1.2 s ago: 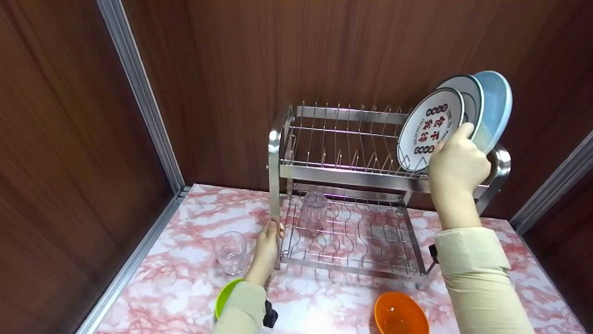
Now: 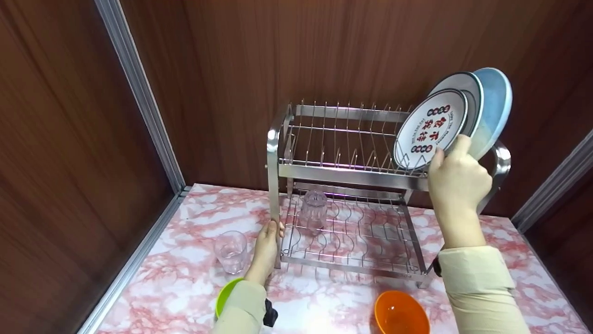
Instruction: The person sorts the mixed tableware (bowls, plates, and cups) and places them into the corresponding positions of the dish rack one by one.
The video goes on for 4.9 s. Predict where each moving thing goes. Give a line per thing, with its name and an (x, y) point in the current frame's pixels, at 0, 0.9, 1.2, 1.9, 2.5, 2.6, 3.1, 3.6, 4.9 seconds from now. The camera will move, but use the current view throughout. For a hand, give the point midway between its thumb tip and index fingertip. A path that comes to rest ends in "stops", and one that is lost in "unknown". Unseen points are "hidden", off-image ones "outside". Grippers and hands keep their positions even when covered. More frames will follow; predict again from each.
left hand: (283, 220) (282, 220) (283, 220) (283, 220) (283, 220) (283, 219) (283, 221) (282, 220) (225, 247)
right hand: (456, 141) (466, 161) (463, 174) (457, 218) (449, 257) (448, 261) (439, 286) (417, 299) (319, 259)

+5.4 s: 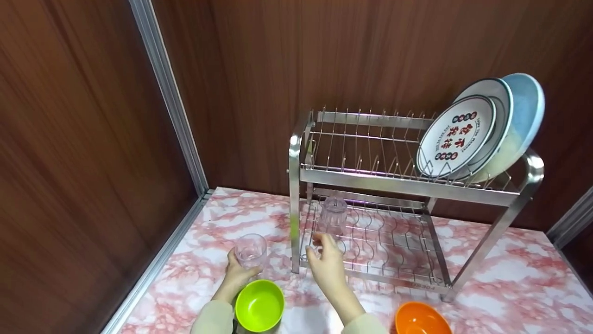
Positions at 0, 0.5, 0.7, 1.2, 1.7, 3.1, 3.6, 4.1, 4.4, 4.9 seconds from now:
clear glass cup: (250, 253) (250, 253) (250, 253) (246, 253) (248, 251) (294, 270) (334, 270) (352, 247) (352, 233) (363, 222)
left hand: (253, 254) (255, 254) (256, 256) (252, 254) (251, 252) (292, 264) (332, 258) (349, 238) (355, 226) (372, 217)
right hand: (314, 237) (300, 226) (297, 226) (297, 228) (301, 237) (369, 245) (436, 249) (485, 252) (490, 242) (480, 246)

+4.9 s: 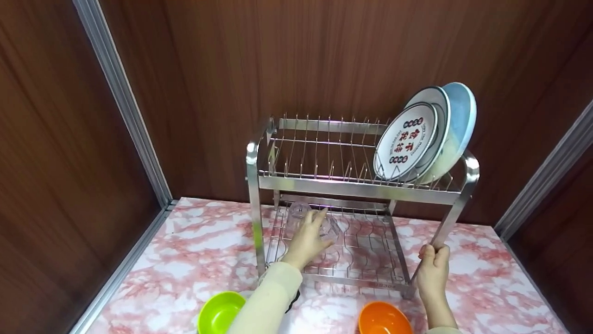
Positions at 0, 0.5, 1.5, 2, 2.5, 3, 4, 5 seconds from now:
clear glass cup: (325, 226) (333, 224) (333, 222) (330, 222) (331, 221) (333, 220) (333, 216) (330, 223)
left hand: (335, 220) (344, 220) (342, 218) (339, 221) (339, 221) (335, 221) (335, 226) (336, 279)

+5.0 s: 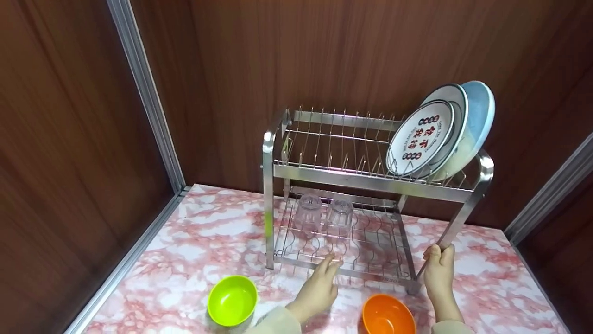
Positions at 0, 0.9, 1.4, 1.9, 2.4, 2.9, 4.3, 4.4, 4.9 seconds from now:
green bowl: (233, 301) (233, 301) (233, 301) (232, 301) (232, 301) (233, 301) (274, 297) (280, 298) (290, 284)
left hand: (343, 270) (258, 284) (219, 283) (215, 293) (219, 300) (224, 306) (262, 297) (267, 296) (276, 283)
right hand: (437, 242) (436, 242) (437, 242) (437, 242) (437, 241) (436, 242) (339, 289) (326, 293) (314, 281)

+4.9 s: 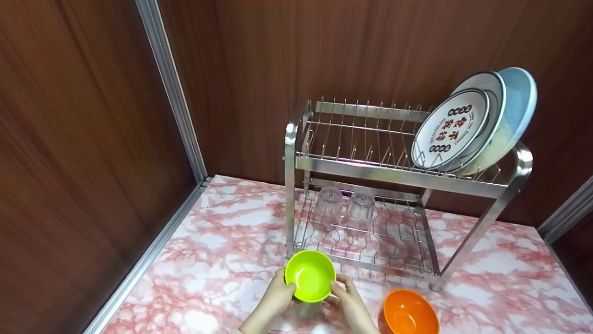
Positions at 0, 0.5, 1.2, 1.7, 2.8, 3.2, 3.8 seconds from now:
green bowl: (310, 276) (317, 261) (330, 235) (327, 225) (317, 220) stops
left hand: (296, 274) (303, 257) (288, 196) (296, 203) stops
right hand: (334, 274) (343, 259) (351, 233) (336, 223) (321, 220) (322, 219) (321, 224)

